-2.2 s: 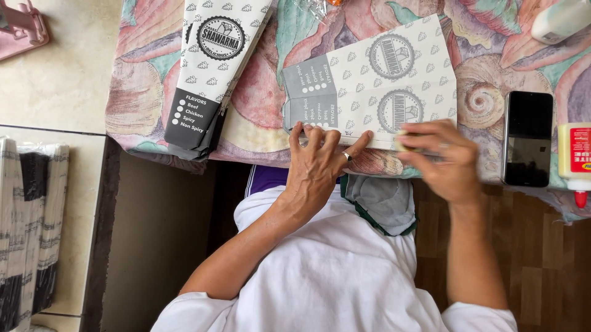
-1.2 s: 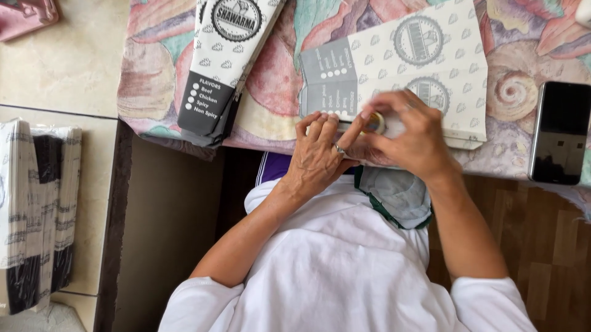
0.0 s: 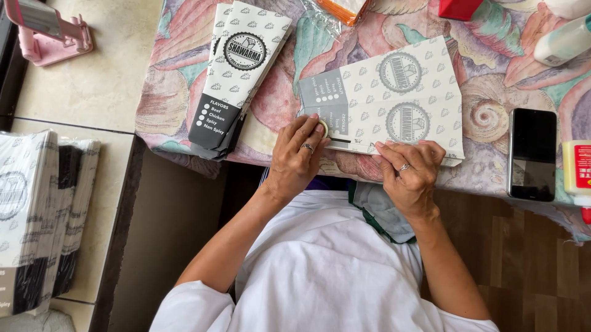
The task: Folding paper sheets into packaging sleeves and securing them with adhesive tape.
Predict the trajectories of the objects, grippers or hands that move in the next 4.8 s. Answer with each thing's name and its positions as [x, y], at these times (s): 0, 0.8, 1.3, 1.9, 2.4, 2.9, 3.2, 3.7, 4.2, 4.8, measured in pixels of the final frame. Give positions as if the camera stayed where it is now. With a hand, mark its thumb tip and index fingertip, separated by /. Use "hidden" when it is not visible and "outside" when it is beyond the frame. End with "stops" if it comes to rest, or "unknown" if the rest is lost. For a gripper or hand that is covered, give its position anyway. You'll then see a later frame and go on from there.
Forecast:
small yellow tape roll: [319, 128] [295, 115] [287, 113] [277, 113] stops
printed shawarma paper sheet: [384, 101] [383, 102] [382, 101] [382, 101] [383, 102] [384, 100] [386, 97] [401, 63] [379, 90] [379, 99]
left hand: [328, 138]/[322, 128] [301, 120]/[297, 111] [291, 118]/[289, 111] [307, 136]/[305, 146] [304, 133]/[302, 143] [349, 135]/[355, 127] [357, 162]/[359, 150] [358, 158]/[357, 145] [373, 148]/[356, 118] [372, 148]/[347, 149]
right hand: [374, 154]/[377, 144] [372, 154]/[377, 144] [369, 153]/[376, 143] [372, 153]/[377, 142] [372, 146]/[379, 142] [376, 142]/[382, 142] [379, 139]/[382, 139] [409, 100]/[409, 122] [372, 116]/[382, 134] [376, 46]/[378, 47]

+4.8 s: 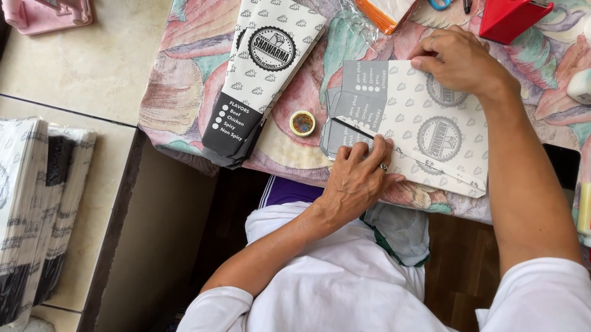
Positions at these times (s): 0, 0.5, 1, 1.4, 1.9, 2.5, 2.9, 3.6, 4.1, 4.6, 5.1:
printed shawarma paper sheet: [413, 120] [408, 124] [416, 133] [425, 133] [427, 136] [428, 138] [427, 139] [425, 139] [424, 139] [418, 138] [414, 134]
left hand: [403, 175]/[373, 170] [404, 175]/[380, 155] [393, 165]/[387, 147] [353, 126]/[349, 136] [353, 125]/[352, 130] [352, 123]/[364, 123] [371, 128]/[363, 128] [364, 131]/[376, 132] [376, 135]/[391, 138] [405, 186]/[405, 143] [383, 204]/[402, 150]
right hand: [414, 60]/[415, 61] [442, 91]/[439, 94] [398, 144]/[400, 147] [398, 144]/[401, 148] [420, 154]/[418, 157] [455, 166]/[457, 168] [452, 171]/[453, 171] [473, 174]/[471, 179] [474, 182]/[474, 181] [473, 182]/[459, 180] [422, 150]/[419, 142]

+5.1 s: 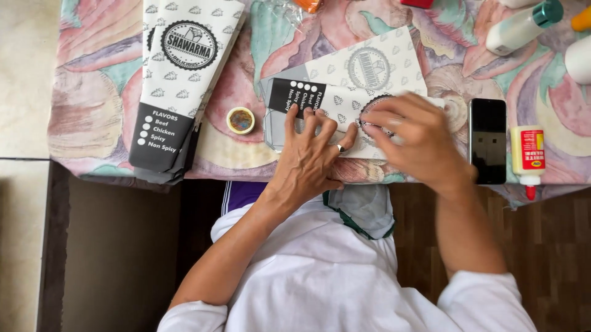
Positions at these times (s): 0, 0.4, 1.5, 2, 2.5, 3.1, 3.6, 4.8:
small yellow tape roll: [240, 120] [257, 115] [312, 99] [283, 86] [409, 94] [281, 84] [384, 88] [424, 95]
left hand: [341, 187]/[347, 131] [358, 182]/[338, 132] [341, 180]/[347, 129] [339, 181]/[349, 129] [344, 183]/[350, 126] [342, 183]/[350, 128] [346, 184]/[353, 127] [349, 185]/[359, 125]
right hand: [363, 127]/[358, 120] [234, 140]/[233, 130] [309, 104]/[304, 95] [281, 96]/[275, 82] [407, 101]/[410, 90] [280, 90]/[275, 82] [383, 97]/[382, 86] [419, 98]/[422, 89]

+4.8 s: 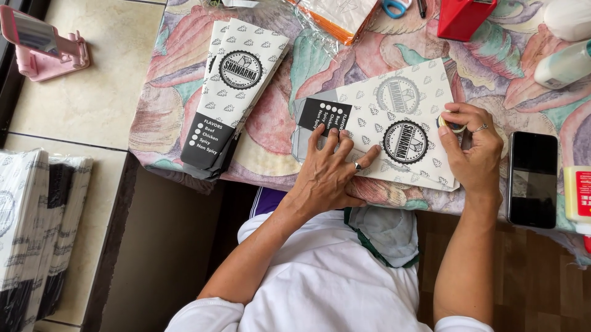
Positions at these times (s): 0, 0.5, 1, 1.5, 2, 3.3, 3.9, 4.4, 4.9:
small yellow tape roll: [451, 123] [451, 122] [452, 122] [452, 122] [451, 123] [316, 106] [399, 116] [382, 115] [366, 113]
left hand: [367, 204]/[379, 146] [367, 203]/[380, 146] [369, 203]/[379, 147] [369, 204]/[380, 146] [367, 204]/[380, 147] [362, 212]/[372, 151] [360, 213]/[374, 151] [364, 211]/[374, 151] [367, 217]/[374, 152]
right hand: [444, 125]/[446, 117] [443, 125]/[446, 115] [444, 125]/[446, 116] [443, 125]/[446, 116] [442, 126]/[446, 115] [312, 116]/[309, 104] [397, 129]/[397, 118] [380, 126]/[379, 115] [363, 125]/[361, 113]

